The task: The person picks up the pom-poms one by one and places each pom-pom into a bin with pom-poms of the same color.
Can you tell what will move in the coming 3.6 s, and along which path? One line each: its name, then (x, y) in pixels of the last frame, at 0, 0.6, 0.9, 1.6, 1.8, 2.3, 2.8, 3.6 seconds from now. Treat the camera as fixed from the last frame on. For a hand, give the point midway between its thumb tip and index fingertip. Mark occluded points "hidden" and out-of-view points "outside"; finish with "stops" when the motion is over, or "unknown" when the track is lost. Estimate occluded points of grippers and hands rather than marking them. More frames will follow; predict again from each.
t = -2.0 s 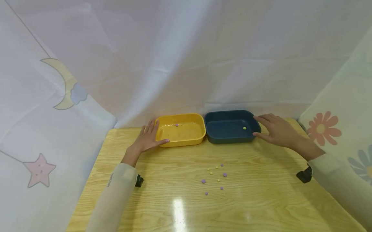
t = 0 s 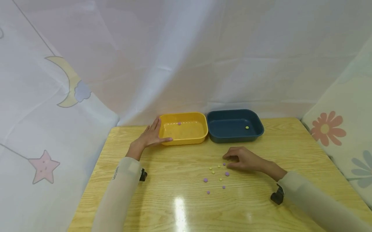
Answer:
small purple pom-pom: (224, 164) (224, 165) (224, 165) (220, 156) (219, 151) (212, 138) (207, 127) (200, 117)
right hand: (229, 164) (228, 166) (228, 166) (225, 157) (223, 153) (217, 140) (211, 129) (203, 118)

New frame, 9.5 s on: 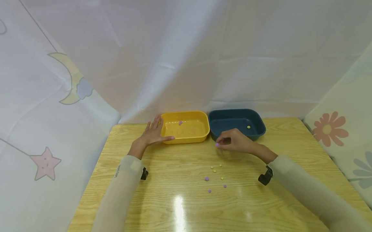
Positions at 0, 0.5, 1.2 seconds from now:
large purple pom-pom: (217, 145) (209, 132) (203, 120)
right hand: (221, 147) (213, 133) (206, 121)

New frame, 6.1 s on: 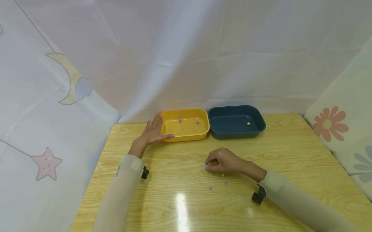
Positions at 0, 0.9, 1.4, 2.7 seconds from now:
large purple pom-pom: (207, 166) (204, 139) (202, 123) (199, 111)
right hand: (210, 168) (208, 141) (206, 124) (203, 112)

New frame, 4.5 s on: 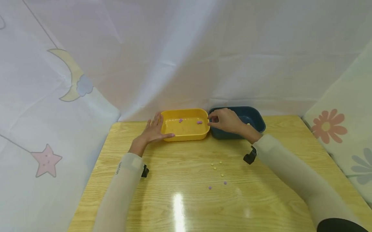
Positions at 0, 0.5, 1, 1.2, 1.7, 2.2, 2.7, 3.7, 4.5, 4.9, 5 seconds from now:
small purple pom-pom: (225, 183) (225, 183) (225, 183) (225, 183) (225, 183) (225, 182) (224, 182) (218, 149) (207, 120) (206, 115) (205, 114)
right hand: (212, 123) (216, 138) (223, 158) (226, 166) (229, 182) (228, 184) (229, 184) (222, 150) (211, 122) (209, 117) (209, 116)

